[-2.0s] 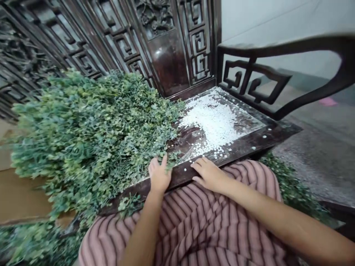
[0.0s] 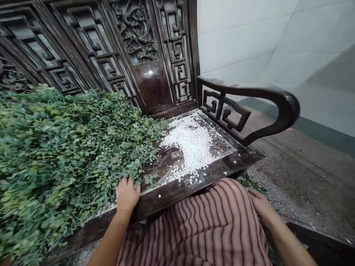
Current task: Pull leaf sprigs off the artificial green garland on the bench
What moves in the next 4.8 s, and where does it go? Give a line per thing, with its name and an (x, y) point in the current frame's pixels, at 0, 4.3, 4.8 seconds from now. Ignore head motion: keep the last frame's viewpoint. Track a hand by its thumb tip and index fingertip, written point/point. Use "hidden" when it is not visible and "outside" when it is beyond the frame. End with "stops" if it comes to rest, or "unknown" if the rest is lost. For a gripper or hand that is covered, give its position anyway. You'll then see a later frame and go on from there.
pile of small white beads: (190, 144) (190, 144) (180, 159)
right hand: (242, 182)/(238, 184) (158, 133)/(158, 135) (153, 150)/(153, 152)

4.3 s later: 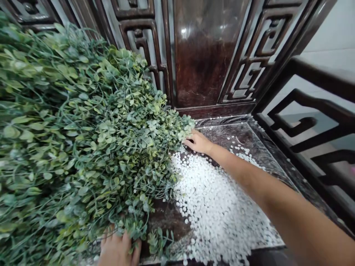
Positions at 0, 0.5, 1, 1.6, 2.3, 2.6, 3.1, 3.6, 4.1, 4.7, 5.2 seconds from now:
small green leaf sprig: (161, 242) (161, 242) (161, 242) (161, 242) (161, 242) (161, 242) (158, 253) (269, 218) (259, 197) outside (231, 212)
pile of small white beads: (219, 207) (215, 210) (216, 202) (216, 220) outside stops
right hand: (182, 142)/(181, 143) (172, 177)/(170, 176) (238, 163)/(234, 159) (189, 226)/(185, 219) outside outside (165, 261)/(162, 264) (267, 240)/(267, 241) (257, 208)/(258, 210) outside (237, 228)/(236, 231)

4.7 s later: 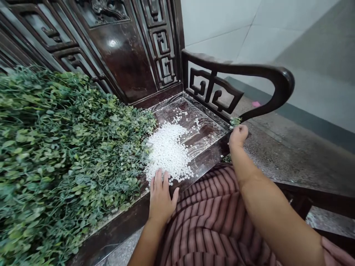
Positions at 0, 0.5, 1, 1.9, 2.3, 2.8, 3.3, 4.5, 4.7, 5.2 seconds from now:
small green leaf sprig: (236, 122) (180, 143) (222, 124) (178, 163) (166, 158) (178, 171) (173, 166) (167, 190) (163, 177) (170, 187)
left hand: (176, 188)/(168, 172) (174, 185)/(165, 171) (175, 185)/(164, 171) (155, 190)/(150, 179) (144, 192)/(141, 182) (156, 181)/(156, 172) (132, 145)/(134, 138) (159, 198)/(164, 195) (153, 181)/(158, 177) (153, 188)/(157, 184)
right hand: (236, 122)/(234, 127) (184, 147)/(183, 148) (227, 127)/(228, 129) (183, 166)/(182, 167) (169, 162)/(168, 162) (180, 169)/(181, 174) (177, 163)/(181, 165) (164, 193)/(166, 194) (161, 176)/(162, 176) (172, 176)/(172, 181)

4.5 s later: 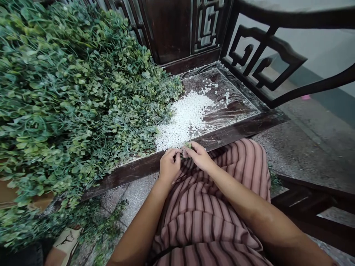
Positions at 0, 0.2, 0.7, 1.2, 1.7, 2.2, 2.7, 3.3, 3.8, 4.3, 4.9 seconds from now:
small green leaf sprig: (186, 149) (183, 138) (192, 143) (189, 148) (181, 148) (183, 151) (185, 152) (180, 149) (185, 150) (184, 148) (189, 154)
left hand: (178, 153)/(183, 152) (173, 140)/(179, 138) (175, 142)/(178, 140) (184, 147)/(186, 148) (184, 147)/(182, 150) (185, 151)/(186, 151) (184, 150)/(185, 152) (178, 144)/(177, 147) (182, 145)/(178, 147) (185, 148)/(182, 147) (172, 142)/(173, 140)
right hand: (185, 148)/(185, 151) (183, 134)/(183, 136) (198, 132)/(194, 140) (191, 142)/(189, 149) (186, 148)/(186, 144) (187, 147)/(186, 144) (186, 150)/(185, 149) (187, 145)/(186, 146) (186, 147)/(188, 149) (184, 149)/(181, 144) (188, 144)/(186, 147)

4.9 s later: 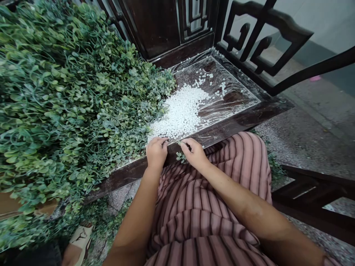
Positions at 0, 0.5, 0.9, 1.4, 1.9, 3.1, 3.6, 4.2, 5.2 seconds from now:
left hand: (165, 142)/(167, 139) (166, 141)/(167, 139) (170, 139)/(171, 138) (169, 139)/(171, 137) (178, 140)/(176, 142) (178, 144)/(176, 143) stops

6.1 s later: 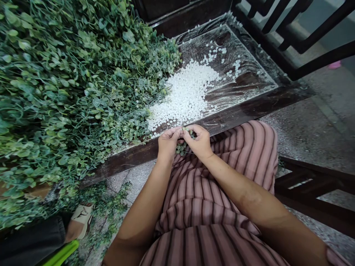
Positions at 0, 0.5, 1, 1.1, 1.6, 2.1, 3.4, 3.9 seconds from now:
small green leaf sprig: (183, 143) (183, 143) (183, 143) (183, 143) (182, 143) (184, 143) (189, 134) (170, 131)
left hand: (182, 129)/(182, 128) (183, 128)/(182, 128) (185, 130)/(182, 129) (186, 131)/(182, 130) (185, 131)/(180, 131) (186, 131)/(181, 132) (185, 138)/(183, 137) (170, 137)/(169, 140)
right hand: (186, 131)/(184, 134) (186, 131)/(185, 134) (186, 131)/(184, 134) (186, 131)/(184, 134) (186, 132)/(185, 134) (187, 132)/(186, 135) (197, 118)/(195, 117) (196, 128)/(198, 132)

